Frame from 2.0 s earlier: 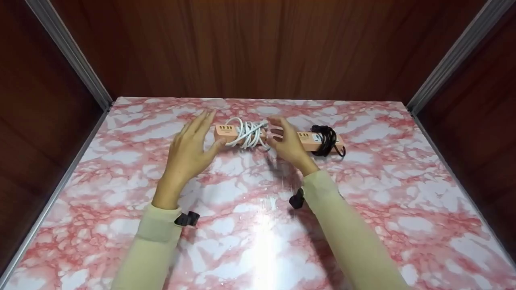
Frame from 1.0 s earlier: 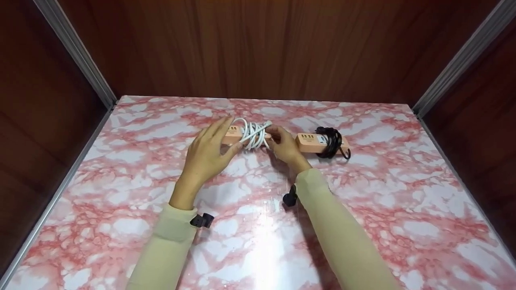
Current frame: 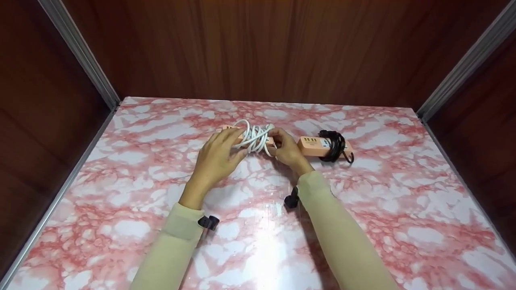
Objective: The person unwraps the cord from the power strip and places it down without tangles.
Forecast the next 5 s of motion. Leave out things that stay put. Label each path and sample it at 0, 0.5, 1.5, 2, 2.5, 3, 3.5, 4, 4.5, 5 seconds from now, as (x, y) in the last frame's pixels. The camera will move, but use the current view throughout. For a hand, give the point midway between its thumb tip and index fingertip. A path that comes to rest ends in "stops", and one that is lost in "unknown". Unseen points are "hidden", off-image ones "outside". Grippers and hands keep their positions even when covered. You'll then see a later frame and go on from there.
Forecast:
peach power strip with white cord: (252, 139) (252, 141) (252, 149) (253, 152) (251, 152) (253, 154) (253, 155) (257, 150) (264, 139) (273, 128)
left hand: (251, 136) (251, 136) (253, 146) (255, 147) (253, 147) (249, 144) (249, 139) (245, 131) (245, 130) (256, 142)
right hand: (271, 139) (268, 141) (268, 151) (267, 154) (267, 153) (269, 155) (273, 155) (280, 150) (288, 142) (298, 133)

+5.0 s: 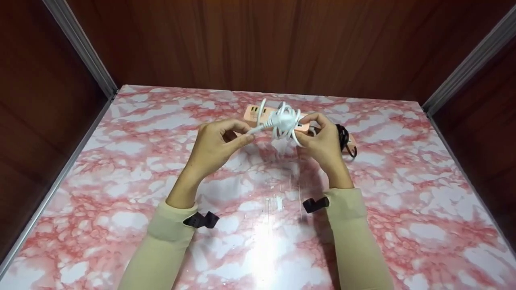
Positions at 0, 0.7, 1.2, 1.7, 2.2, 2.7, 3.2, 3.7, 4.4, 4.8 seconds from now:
peach power strip with white cord: (277, 119) (286, 112) (290, 109) (288, 109) (287, 111) (285, 114) (284, 114) (287, 112) (290, 107) (291, 107)
left hand: (258, 134) (263, 153) (255, 141) (239, 139) (234, 143) (233, 127) (231, 114) (233, 112) (213, 139) (203, 153)
right hand: (301, 126) (311, 120) (314, 118) (314, 118) (312, 119) (311, 121) (310, 120) (312, 119) (316, 116) (317, 116)

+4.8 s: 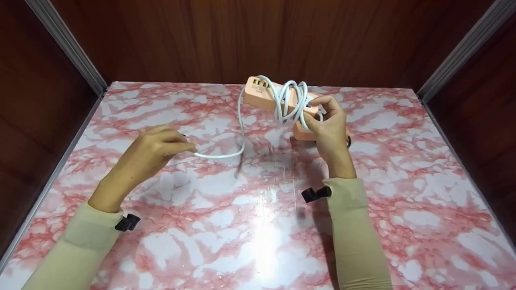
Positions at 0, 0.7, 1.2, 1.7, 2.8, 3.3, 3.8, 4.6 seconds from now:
peach power strip with white cord: (281, 98) (277, 103) (277, 104) (277, 103) (274, 108) (271, 114) (269, 117) (273, 111)
left hand: (194, 148) (190, 169) (192, 172) (206, 142) (239, 95) (239, 97) (238, 90) (237, 90)
right hand: (308, 107) (304, 109) (304, 109) (305, 109) (303, 112) (300, 116) (298, 119) (300, 114)

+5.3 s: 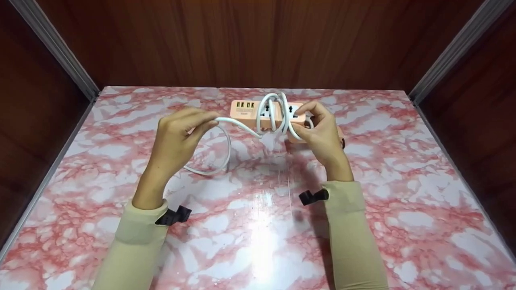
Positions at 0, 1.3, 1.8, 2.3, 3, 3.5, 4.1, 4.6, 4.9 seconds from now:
left hand: (223, 117) (229, 153) (230, 160) (226, 156) (210, 156) (215, 145) (214, 123) (213, 85) (211, 75)

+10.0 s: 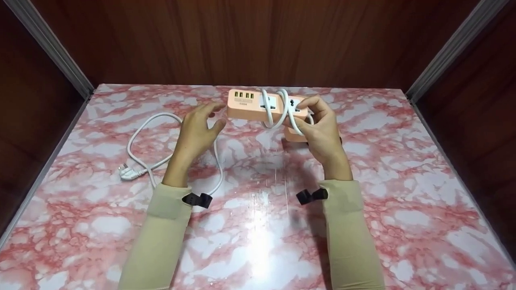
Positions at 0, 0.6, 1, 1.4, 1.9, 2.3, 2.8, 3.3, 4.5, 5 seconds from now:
peach power strip with white cord: (268, 106) (265, 109) (265, 111) (263, 113) (261, 118) (263, 115) (267, 111) (268, 111) (273, 102) (274, 102)
left hand: (229, 109) (235, 106) (235, 109) (230, 105) (229, 97) (226, 94) (227, 92) (227, 98) (223, 136) (227, 136)

